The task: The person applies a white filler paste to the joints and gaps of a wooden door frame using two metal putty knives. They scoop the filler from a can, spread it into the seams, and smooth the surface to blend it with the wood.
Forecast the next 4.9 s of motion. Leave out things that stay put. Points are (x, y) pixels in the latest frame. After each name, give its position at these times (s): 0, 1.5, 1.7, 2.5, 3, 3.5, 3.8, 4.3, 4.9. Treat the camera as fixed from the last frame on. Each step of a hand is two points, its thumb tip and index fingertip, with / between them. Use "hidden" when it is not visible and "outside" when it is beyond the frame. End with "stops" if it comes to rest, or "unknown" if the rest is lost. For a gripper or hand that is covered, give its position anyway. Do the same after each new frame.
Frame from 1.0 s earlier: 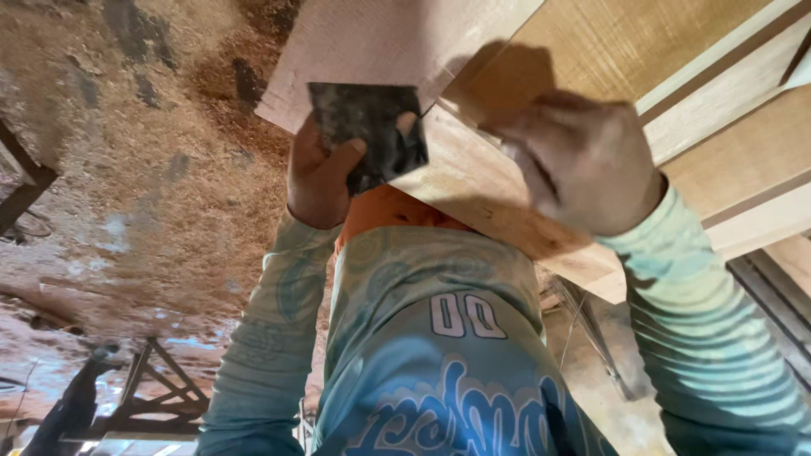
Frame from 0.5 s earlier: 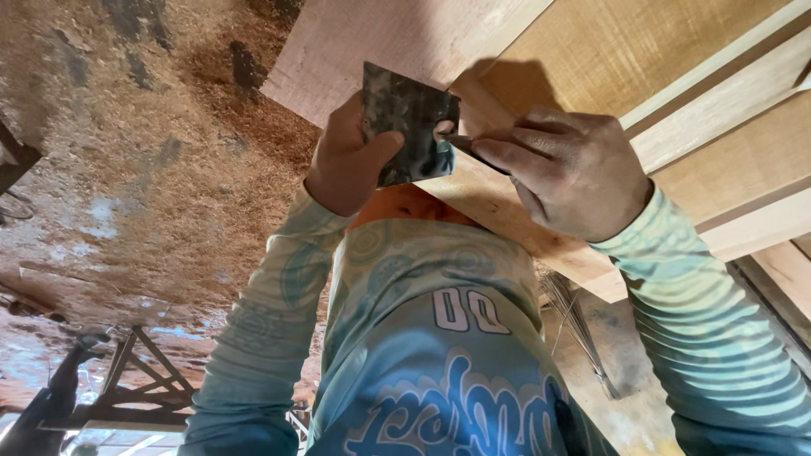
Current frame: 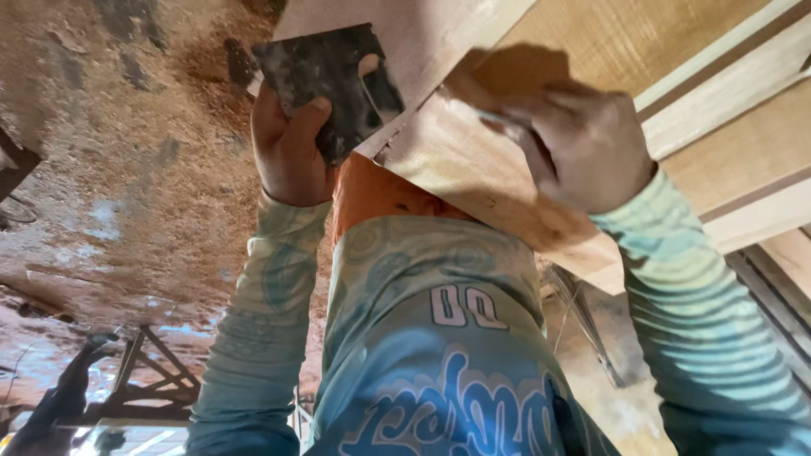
dark metal putty knife with a blob of filler: (332, 89) (313, 97) (297, 105) (325, 161) (330, 177) (324, 171) (333, 155) (363, 131) (405, 127)
shiny metal putty knife with black grip: (503, 122) (454, 123) (434, 127) (475, 111) (458, 125) (477, 95) (467, 96) (469, 163) (471, 166)
left hand: (320, 100)/(319, 60) (306, 119)/(306, 90) (286, 116)/(282, 99) (318, 180)/(314, 145) (327, 199)/(322, 170) (317, 189)/(313, 156) (322, 172)/(321, 136) (352, 141)/(352, 103) (392, 144)/(402, 119)
right hand: (510, 115)/(511, 106) (475, 149)/(460, 109) (448, 150)/(433, 105) (465, 152)/(435, 125) (460, 171)/(436, 144) (495, 109)/(477, 78) (488, 102)/(468, 83) (481, 167)/(461, 147) (481, 169)/(457, 156)

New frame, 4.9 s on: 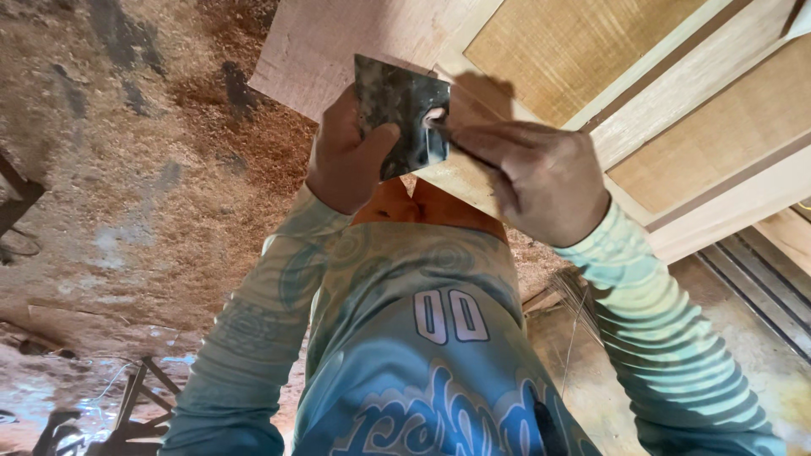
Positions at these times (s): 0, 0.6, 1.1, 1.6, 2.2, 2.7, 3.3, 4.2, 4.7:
dark metal putty knife with a blob of filler: (402, 117) (333, 97) (342, 103) (327, 105) (317, 105) (316, 107) (309, 112) stops
shiny metal putty knife with black grip: (469, 144) (469, 79) (465, 87) (451, 120) (453, 116) (440, 127) (450, 115) (449, 116) (486, 75)
left hand: (390, 134)/(398, 109) (322, 115)/(316, 81) (331, 117)/(330, 89) (318, 121)/(315, 84) (313, 116)/(316, 83) (312, 126)/(314, 100) (295, 126)/(299, 90) (289, 132)/(292, 88) (291, 137)/(295, 94)
right hand: (479, 147)/(454, 135) (482, 85)/(471, 74) (482, 91)/(463, 77) (435, 159)/(433, 101) (449, 143)/(450, 97) (410, 153)/(415, 102) (427, 146)/(423, 95) (416, 136)/(413, 99) (458, 85)/(478, 49)

